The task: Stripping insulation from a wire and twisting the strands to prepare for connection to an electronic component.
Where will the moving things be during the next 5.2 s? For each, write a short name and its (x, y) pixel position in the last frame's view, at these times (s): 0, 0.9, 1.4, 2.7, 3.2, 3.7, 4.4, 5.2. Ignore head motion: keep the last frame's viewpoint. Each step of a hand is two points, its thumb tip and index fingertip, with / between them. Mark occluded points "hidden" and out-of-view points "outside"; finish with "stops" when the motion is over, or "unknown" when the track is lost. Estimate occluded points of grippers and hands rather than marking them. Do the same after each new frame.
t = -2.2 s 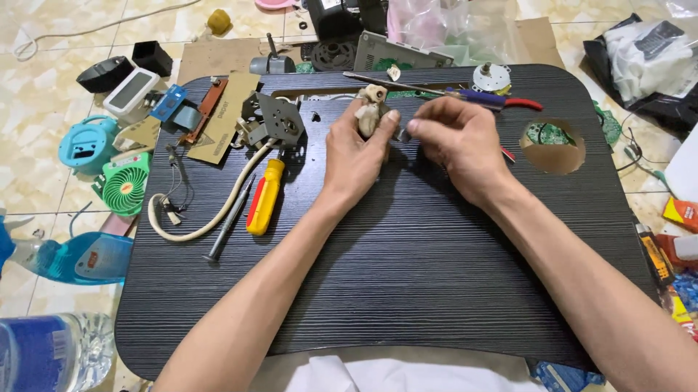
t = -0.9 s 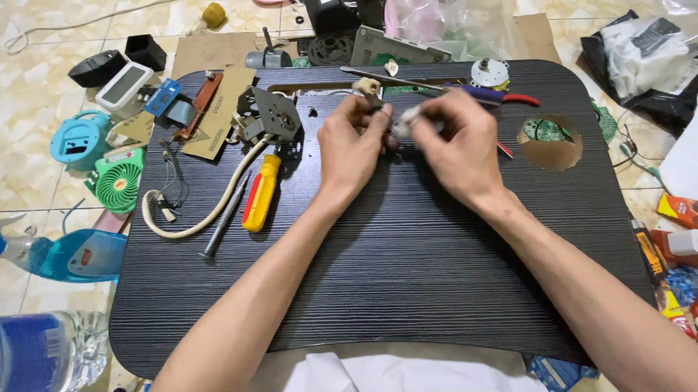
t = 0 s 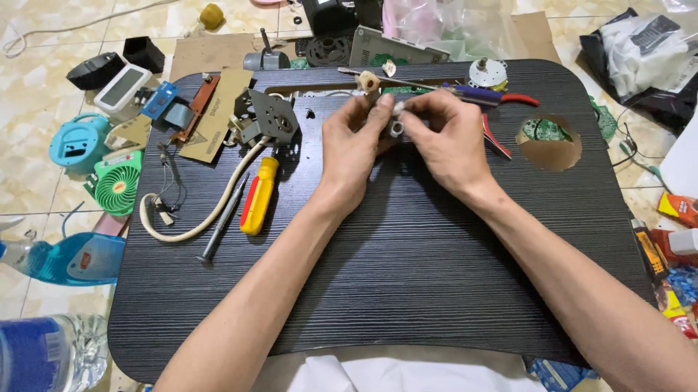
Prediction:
small dirty white rag wad: (398, 110) (386, 133) (389, 138) (389, 143) (388, 141) (389, 134) (385, 124) hidden
left hand: (386, 101)/(388, 108) (387, 97)/(384, 109) (395, 102)/(390, 116) (391, 102)/(386, 117) (394, 102)/(388, 116) (393, 98)/(388, 110) (388, 94)/(396, 109) (403, 104)/(396, 101)
right hand: (400, 123)/(399, 115) (407, 121)/(407, 103) (403, 126)/(413, 112) (389, 136)/(399, 122) (404, 127)/(408, 114) (421, 107)/(423, 101) (407, 122)/(412, 113) (414, 114)/(422, 102)

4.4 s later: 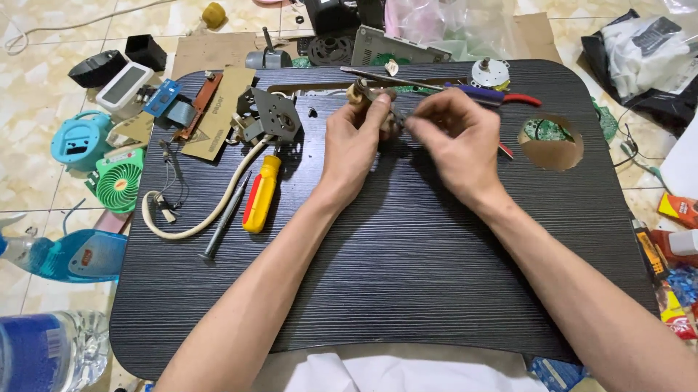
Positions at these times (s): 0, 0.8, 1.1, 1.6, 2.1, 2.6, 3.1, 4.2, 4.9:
metal linkage arm with beige plastic end: (377, 101) (382, 102) (384, 116) (385, 128) (394, 126) (404, 127) stops
left hand: (389, 95)/(397, 111) (404, 105)/(397, 102) (407, 116)/(391, 109) (390, 126)/(380, 116) (394, 139)/(391, 130) (400, 142)/(405, 127) (397, 142)/(397, 133) stops
right hand: (408, 123)/(412, 114) (415, 115)/(422, 103) (416, 111)/(420, 99) (412, 118)/(413, 108) (408, 126)/(411, 101) (416, 120)/(424, 105) (414, 121)/(426, 106) (418, 116)/(434, 108) (422, 113)/(433, 106)

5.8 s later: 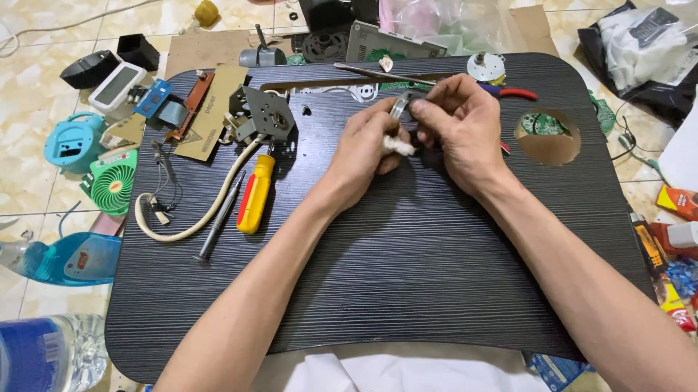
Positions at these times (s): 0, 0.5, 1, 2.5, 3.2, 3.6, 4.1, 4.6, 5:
metal linkage arm with beige plastic end: (399, 107) (396, 114) (392, 114) (387, 108) (348, 64) (322, 62) (365, 104) (369, 108) (370, 108)
small dirty white rag wad: (398, 145) (382, 144) (389, 147) (386, 152) (359, 96) (336, 98) (372, 141) (382, 162) (385, 163)
small dark sandpaper piece: (414, 99) (411, 102) (409, 112) (413, 104) (385, 113) (363, 146) (403, 102) (403, 119) (393, 123)
left hand: (392, 119)/(412, 100) (382, 121)/(402, 103) (394, 127)/(389, 101) (379, 92)/(387, 110) (338, 57)/(354, 68) (311, 52)/(333, 61) (370, 81)/(370, 108) (381, 95)/(377, 106) (386, 97)/(379, 101)
right hand: (415, 105)/(429, 98) (416, 112)/(409, 91) (415, 116)/(410, 105) (418, 102)/(422, 91) (389, 112)/(392, 116) (364, 152)/(358, 152) (405, 105)/(407, 94) (402, 125)/(401, 105) (400, 123)/(403, 108)

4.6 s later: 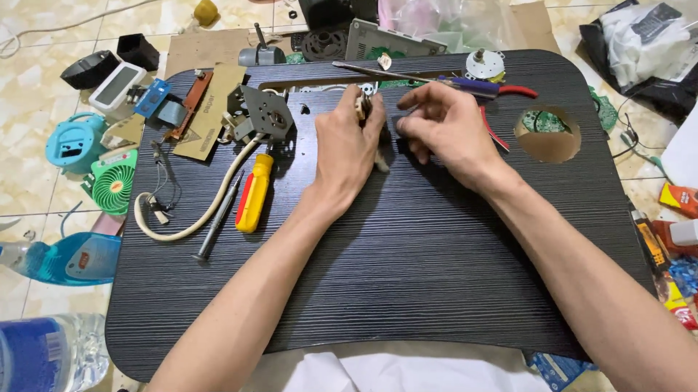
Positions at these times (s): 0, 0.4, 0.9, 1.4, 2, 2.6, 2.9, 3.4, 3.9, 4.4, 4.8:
small dark sandpaper piece: (401, 118) (392, 122) (394, 130) (392, 124) (394, 126) (399, 127) (395, 117) (394, 125) (395, 124) hidden hidden
left hand: (378, 94)/(374, 105) (384, 96)/(377, 100) (386, 100)/(381, 105) (386, 103)/(381, 101) (386, 100)/(380, 110) (385, 94)/(379, 114) (392, 100)/(378, 113) (384, 100)/(376, 112) stops
right hand: (400, 124)/(399, 103) (398, 122)/(401, 107) (401, 129)/(405, 116) (400, 122)/(407, 112) (404, 123)/(405, 116) (409, 126)/(395, 115) (403, 122)/(396, 111) (403, 126)/(394, 124) (412, 120)/(397, 123) (400, 127)/(386, 130) (403, 126)/(388, 127)

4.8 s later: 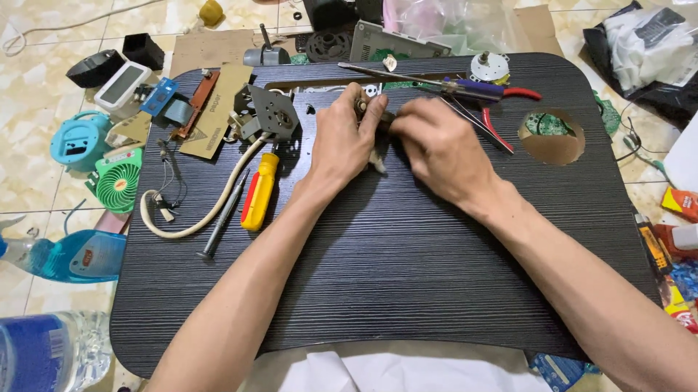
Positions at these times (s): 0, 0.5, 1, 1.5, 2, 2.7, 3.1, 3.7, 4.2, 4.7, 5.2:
left hand: (386, 97)/(380, 116) (386, 100)/(379, 117) (382, 101)/(378, 118) (385, 105)/(376, 119) (381, 104)/(372, 119) (386, 103)/(377, 118) (382, 104)/(374, 120) (383, 103)/(377, 119) (380, 116)/(385, 93) (380, 109)/(387, 83) (383, 110)/(391, 89)
right hand: (407, 127)/(392, 128) (408, 127)/(392, 130) (404, 130)/(387, 130) (398, 137)/(386, 140) (407, 130)/(393, 131) (413, 118)/(403, 122) (403, 134)/(389, 139) (415, 124)/(405, 124) (408, 129)/(397, 119) (406, 144)/(392, 135) (406, 134)/(395, 138)

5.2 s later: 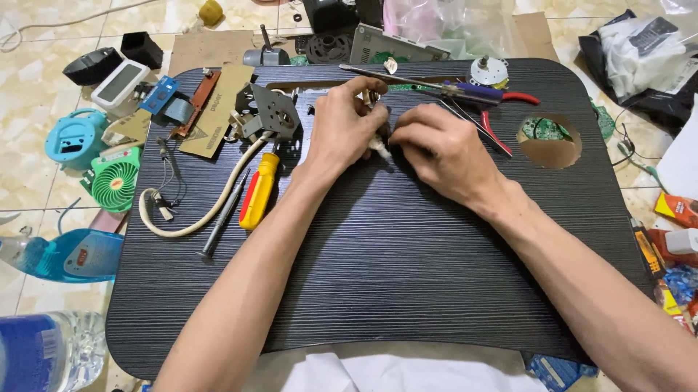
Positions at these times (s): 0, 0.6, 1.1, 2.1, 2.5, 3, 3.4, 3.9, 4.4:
right hand: (407, 135)/(396, 139) (400, 149)/(387, 155) (402, 145)/(392, 152) (405, 148)/(394, 156) (403, 143)/(393, 149) (403, 150)/(390, 160) (404, 139)/(391, 150) (404, 133)/(395, 142) (403, 140)/(391, 148)

